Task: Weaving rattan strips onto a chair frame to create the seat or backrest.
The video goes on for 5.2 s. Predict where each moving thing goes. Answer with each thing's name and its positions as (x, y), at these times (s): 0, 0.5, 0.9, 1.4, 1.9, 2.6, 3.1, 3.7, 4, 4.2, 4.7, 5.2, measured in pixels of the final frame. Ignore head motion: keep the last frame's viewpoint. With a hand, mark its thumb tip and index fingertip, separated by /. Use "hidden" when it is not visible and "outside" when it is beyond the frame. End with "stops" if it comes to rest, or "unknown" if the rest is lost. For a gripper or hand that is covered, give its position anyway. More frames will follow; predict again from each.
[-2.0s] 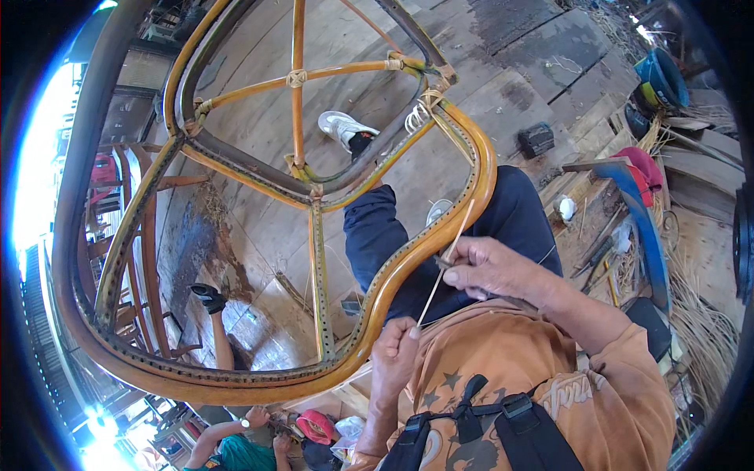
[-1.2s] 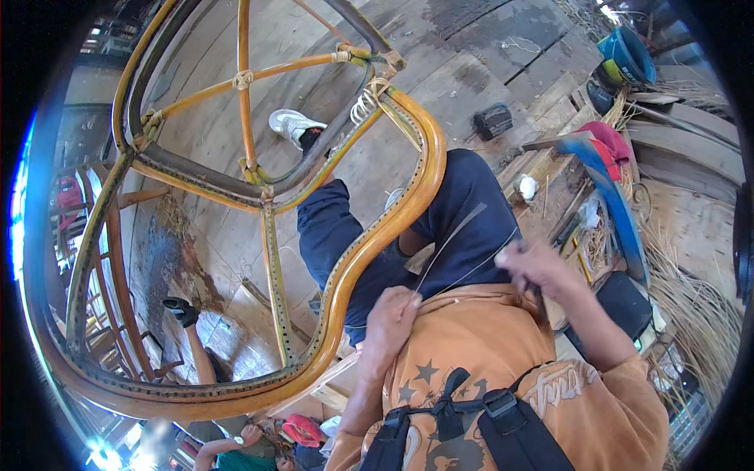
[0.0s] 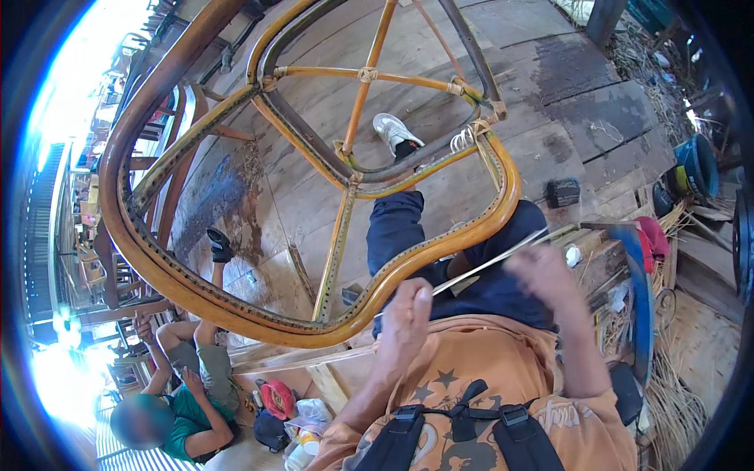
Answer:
thin rattan strip: (442, 287) (455, 282) (441, 289) (437, 291) (431, 306) (470, 284) (494, 258) (465, 249) (469, 273) (440, 289) (431, 270) (422, 248)
small dark knife: (507, 310) (485, 311) (491, 308) (478, 318) (526, 274) (560, 301) hidden hidden hidden (556, 215) (456, 287) hidden
left hand: (429, 294)/(424, 288) (448, 290)/(449, 291) (436, 296)/(441, 300) (427, 305)/(428, 311) (390, 347)/(391, 349) (463, 297)/(457, 302) (507, 284)/(502, 282) (455, 273)/(454, 269) (417, 293)/(413, 293) (381, 317)/(379, 317) (418, 283)/(417, 279) (367, 274)/(365, 280)
right hand: (522, 256)/(524, 260) (469, 286)/(464, 289) (456, 270)/(449, 269) (442, 298)/(441, 295) (495, 246)/(492, 244) (565, 247)/(563, 239) (585, 270)/(578, 268) (487, 246)/(474, 243) (540, 225)/(535, 223) (554, 199)/(549, 198) (459, 247)/(454, 245) (499, 198)/(494, 200)

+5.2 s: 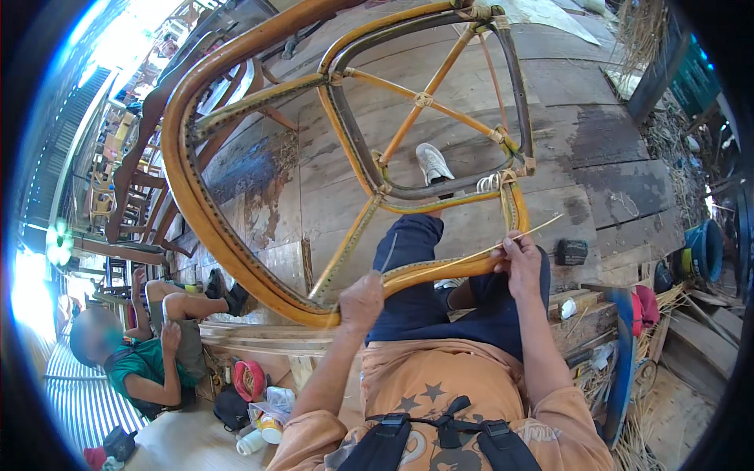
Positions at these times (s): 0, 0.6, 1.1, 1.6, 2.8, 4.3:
thin rattan strip: (434, 266) (377, 256) (375, 319) (375, 323) (400, 333) (440, 328)
left hand: (376, 279)/(374, 284) (406, 275)/(409, 273) (436, 286)/(438, 282) (435, 291)/(435, 286) (353, 313)/(353, 305) (481, 269)/(480, 274)
right hand: (512, 238)/(507, 238) (462, 268)/(455, 272) (472, 266)/(464, 262) (469, 266)/(460, 266) (432, 277)/(428, 276) (491, 262)/(491, 255)

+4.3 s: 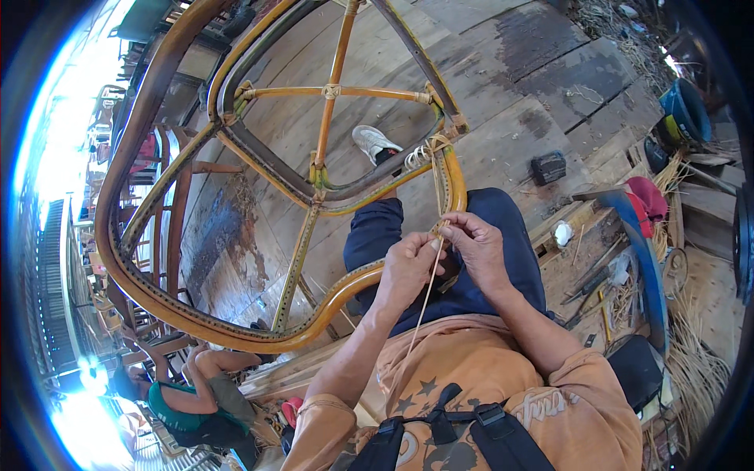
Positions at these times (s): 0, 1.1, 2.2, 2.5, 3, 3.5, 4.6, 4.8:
thin rattan strip: (419, 318) (462, 246) (437, 279) (431, 285) (422, 290) (416, 298) stops
small glue applicator stick: (577, 245) (577, 245) (578, 238) (574, 241) (575, 248) (552, 210) (551, 212) (544, 206)
left hand: (437, 241)/(441, 245) (469, 242)/(471, 241) (523, 217)/(527, 217) (523, 214)/(524, 216) (523, 213)/(524, 215) (524, 208)/(524, 211) stops
right hand: (445, 229)/(443, 221) (583, 250)/(586, 247) (577, 241)/(578, 237) (576, 241)/(575, 240) (580, 246)/(580, 243) (562, 222)/(563, 216) (556, 219)/(554, 215) (554, 218)/(552, 213)

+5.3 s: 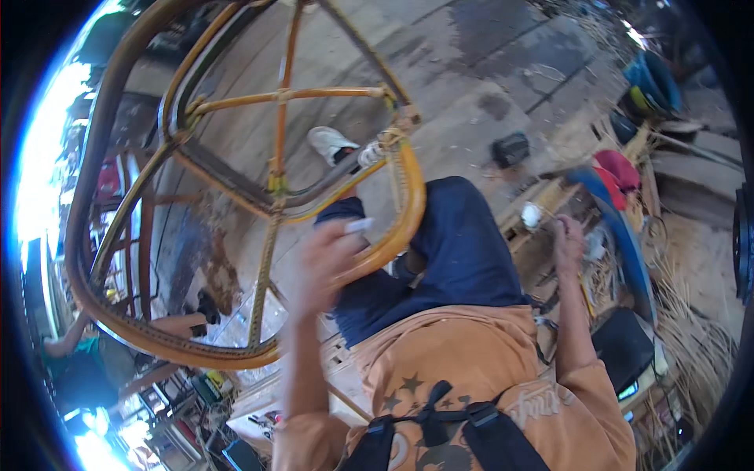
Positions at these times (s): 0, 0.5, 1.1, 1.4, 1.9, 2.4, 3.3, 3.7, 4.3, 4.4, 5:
thin rattan strip: (330, 238) (175, 241) (230, 214) stops
small glue applicator stick: (551, 217) (560, 232) (566, 240) stops
left hand: (357, 235)/(361, 232) (238, 213)/(238, 214) (279, 200)/(278, 203) stops
right hand: (560, 223)/(560, 216) (570, 237)/(576, 226) (582, 251)/(585, 243) (585, 251)/(588, 245) (583, 251)/(585, 245) (582, 251)/(584, 243) (579, 248)/(581, 242) stops

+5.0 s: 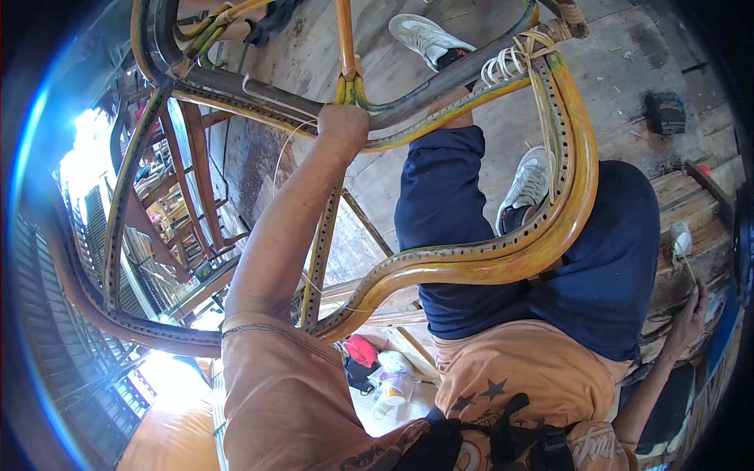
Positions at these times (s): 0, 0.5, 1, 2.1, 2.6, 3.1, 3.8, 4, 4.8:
rattan chair frame: (319, 126) (308, 124) (281, 154) (266, 195) (314, 153) (307, 151) (320, 145) (321, 146) (324, 153)
thin rattan strip: (283, 150) (293, 169) (293, 249) (362, 229) (374, 227) (404, 214) (401, 216) (401, 216) (403, 234)
left hand: (354, 128)/(353, 129) (357, 132)/(358, 134) (346, 189)/(346, 185) (351, 282)/(367, 275) (362, 288)/(371, 290) (388, 289)/(398, 292) (385, 278)/(392, 288) (387, 277)/(394, 286) (381, 288)/(385, 302)
right hand: (698, 290)/(702, 280) (698, 292)/(701, 279) (642, 235)/(644, 214) (385, 129)/(390, 123) (373, 130)/(378, 128) (398, 107)/(402, 108) (412, 115)/(412, 112) (413, 115)/(412, 111) (417, 118)/(415, 114)

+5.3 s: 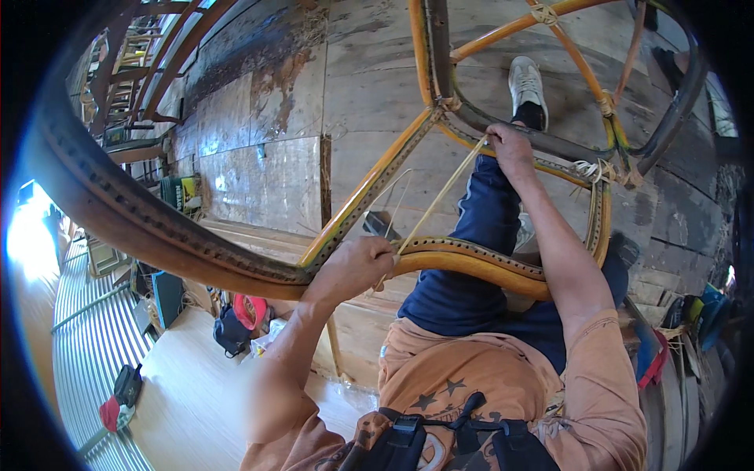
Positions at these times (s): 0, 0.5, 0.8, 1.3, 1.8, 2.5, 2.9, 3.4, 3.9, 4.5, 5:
rattan chair frame: (430, 100) (428, 102) (429, 102) (429, 102) (429, 101) (427, 100) (424, 103) (423, 103) (422, 99) (417, 77) (421, 76)
thin rattan strip: (430, 210) (420, 198) (421, 198) (413, 210) (409, 218) (424, 231) (429, 222) (432, 222) (420, 234) (422, 148) (429, 147)
left hand: (395, 257)/(389, 269) (387, 247)/(385, 258) (384, 251)/(382, 261) (376, 255)/(370, 257) (364, 268)/(362, 266) (467, 151)/(453, 150) (467, 152)/(469, 154) (466, 151)/(469, 154) (465, 144)/(464, 148) (440, 123)/(439, 129) (442, 122)/(440, 129)
right hand: (488, 133)/(488, 130) (481, 129)/(480, 125) (477, 130)/(476, 126) (472, 134)/(472, 131) (472, 138)/(472, 134) (480, 144)/(471, 139) (485, 141)/(473, 134) (479, 149)/(476, 147) (569, 153)/(572, 139) (570, 410)/(572, 408) (585, 397)/(588, 398)

